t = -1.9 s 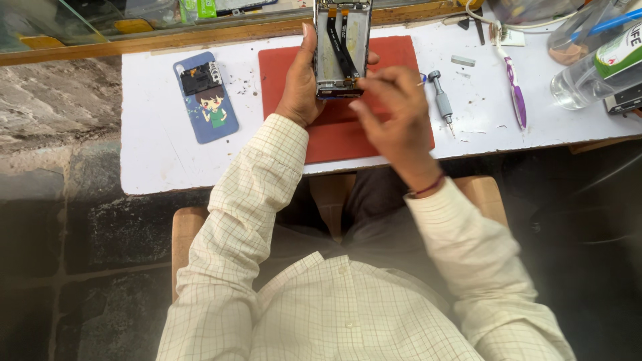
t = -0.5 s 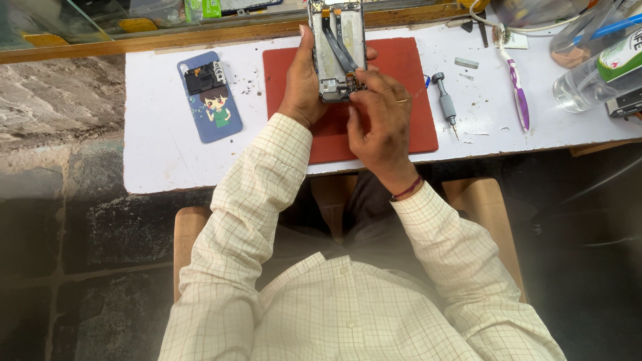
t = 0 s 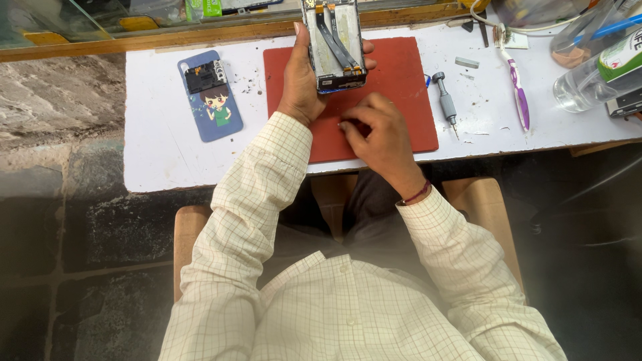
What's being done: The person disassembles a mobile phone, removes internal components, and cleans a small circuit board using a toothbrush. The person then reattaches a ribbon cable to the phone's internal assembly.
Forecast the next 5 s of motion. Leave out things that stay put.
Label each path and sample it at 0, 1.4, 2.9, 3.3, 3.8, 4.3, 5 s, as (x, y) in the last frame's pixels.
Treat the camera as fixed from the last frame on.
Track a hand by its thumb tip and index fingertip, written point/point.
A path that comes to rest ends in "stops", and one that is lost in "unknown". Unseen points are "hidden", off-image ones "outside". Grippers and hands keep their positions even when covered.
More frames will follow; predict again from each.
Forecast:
opened phone chassis with ribbon cables: (334, 39) (344, 44) (330, 46) (325, 44) (322, 36) (320, 39) (313, 41)
left hand: (295, 28)/(351, 25) (308, 31)/(363, 34) (290, 29)/(350, 26) (281, 29)/(344, 21) (331, 45)/(347, 28) (333, 42)/(345, 27) (328, 39)/(340, 29)
right hand: (347, 121)/(349, 116) (452, 106)/(461, 97) (341, 105)/(338, 99) (340, 106)/(338, 96) (372, 85)/(373, 94) (351, 83)/(341, 91) (349, 86)/(337, 93)

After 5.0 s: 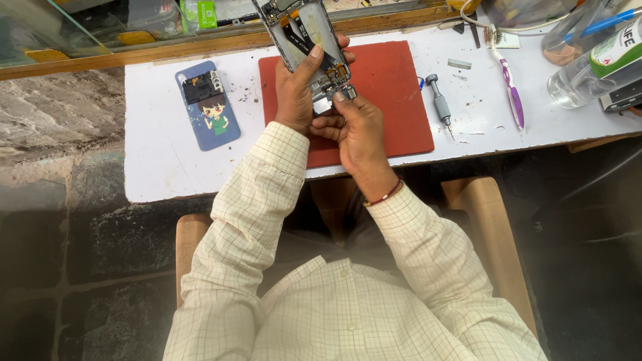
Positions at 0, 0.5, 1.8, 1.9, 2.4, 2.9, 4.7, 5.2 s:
opened phone chassis with ribbon cables: (305, 50) (315, 44) (336, 95) stops
small black phone speaker module: (334, 98) (362, 82) (339, 40) (341, 37) (340, 32) (343, 27) hidden (405, 61)
left hand: (319, 48)/(331, 37) (306, 58)/(328, 15) (300, 39)/(358, 56) (298, 40)/(354, 54) (303, 46)/(339, 54) (302, 45)/(352, 60) (298, 47)/(354, 57) (299, 41)/(357, 52)
right hand: (342, 92)/(331, 99) (365, 73)/(361, 77) (343, 40)/(342, 30) (337, 41)/(340, 29) (327, 32)/(334, 27) (327, 27)/(333, 24) unknown

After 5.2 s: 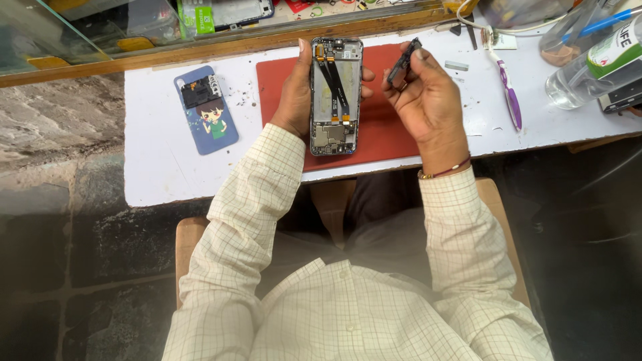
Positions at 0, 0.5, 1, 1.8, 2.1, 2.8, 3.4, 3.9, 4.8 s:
opened phone chassis with ribbon cables: (336, 96) (335, 102) (330, 101) (327, 115) stops
small black phone speaker module: (403, 62) (392, 83) (393, 85) (384, 89) (376, 91) (371, 88) (361, 94) stops
left hand: (298, 43)/(356, 54) (307, 44)/(357, 66) (343, 42)/(345, 70) (350, 68)/(357, 62) (356, 93)/(354, 89) (346, 84)/(344, 87) (351, 93)/(349, 90) (354, 89)/(344, 90) (349, 84)/(343, 88)
right hand: (419, 53)/(411, 51) (406, 80)/(408, 72) (402, 86)/(414, 71) (390, 94)/(399, 84) (383, 96)/(392, 86) (359, 97)/(360, 89) (351, 103)/(349, 98) (352, 102)/(352, 102) (358, 102)/(357, 103)

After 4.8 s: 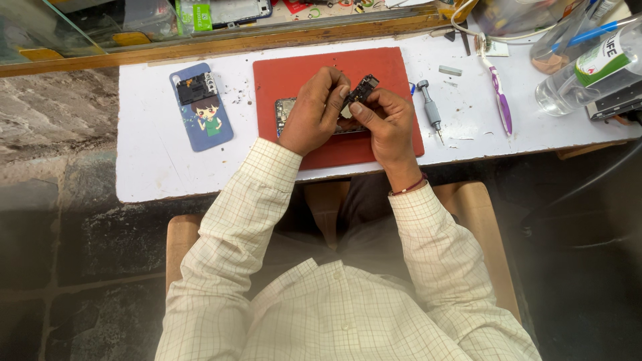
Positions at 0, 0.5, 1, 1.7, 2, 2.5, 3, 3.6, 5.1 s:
left hand: (347, 87)/(340, 91) (344, 85)/(340, 89) (343, 83)/(339, 88) (354, 90)/(355, 85) (350, 90)/(347, 93) (348, 86)/(348, 91) (342, 81)/(343, 89) (337, 76)/(339, 84) (344, 81)/(344, 85)

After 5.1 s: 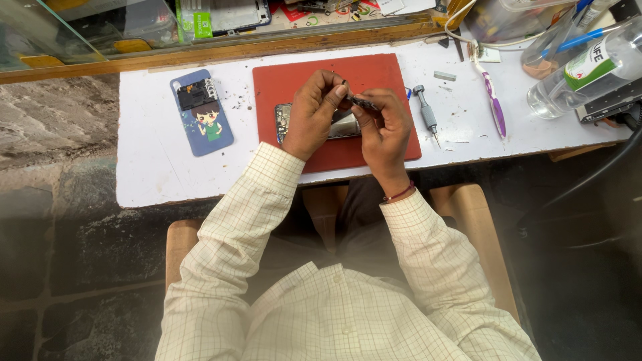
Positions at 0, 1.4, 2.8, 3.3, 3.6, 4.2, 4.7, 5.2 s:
small black phone speaker module: (363, 102) (376, 94) (361, 117) (357, 122) (351, 125) (357, 127) (353, 132) (344, 144)
left hand: (343, 87)/(343, 90) (161, 127)/(157, 134) (336, 118)/(336, 110) (334, 112)/(334, 107) (331, 108)/(329, 107) (340, 120)/(338, 111) (335, 113)/(328, 116) (304, 89)/(299, 92)
right hand: (354, 107)/(359, 101) (368, 100)/(374, 95) (348, 120)/(357, 112) (347, 123)/(355, 119) (345, 127)/(352, 126) (345, 129)/(355, 125) (343, 132)/(351, 130) (337, 146)/(346, 144)

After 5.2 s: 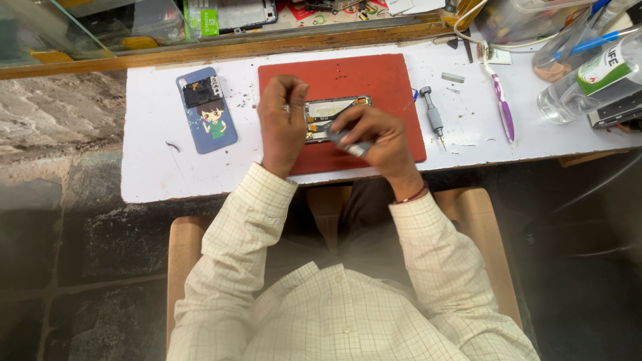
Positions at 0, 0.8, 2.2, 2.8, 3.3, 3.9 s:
small black phone speaker module: (348, 141) (361, 101) (352, 109) (354, 103) (363, 96) (361, 96)
left hand: (309, 84)/(304, 88) (153, 131)/(150, 140) (353, 89)/(347, 94) (348, 87)/(350, 91) (346, 99)/(347, 78) (349, 103)/(350, 79)
right hand: (341, 143)/(350, 141) (364, 121)/(363, 92) (351, 120)/(354, 102) (360, 111)/(357, 100) (371, 105)/(380, 83) (372, 103)/(377, 81)

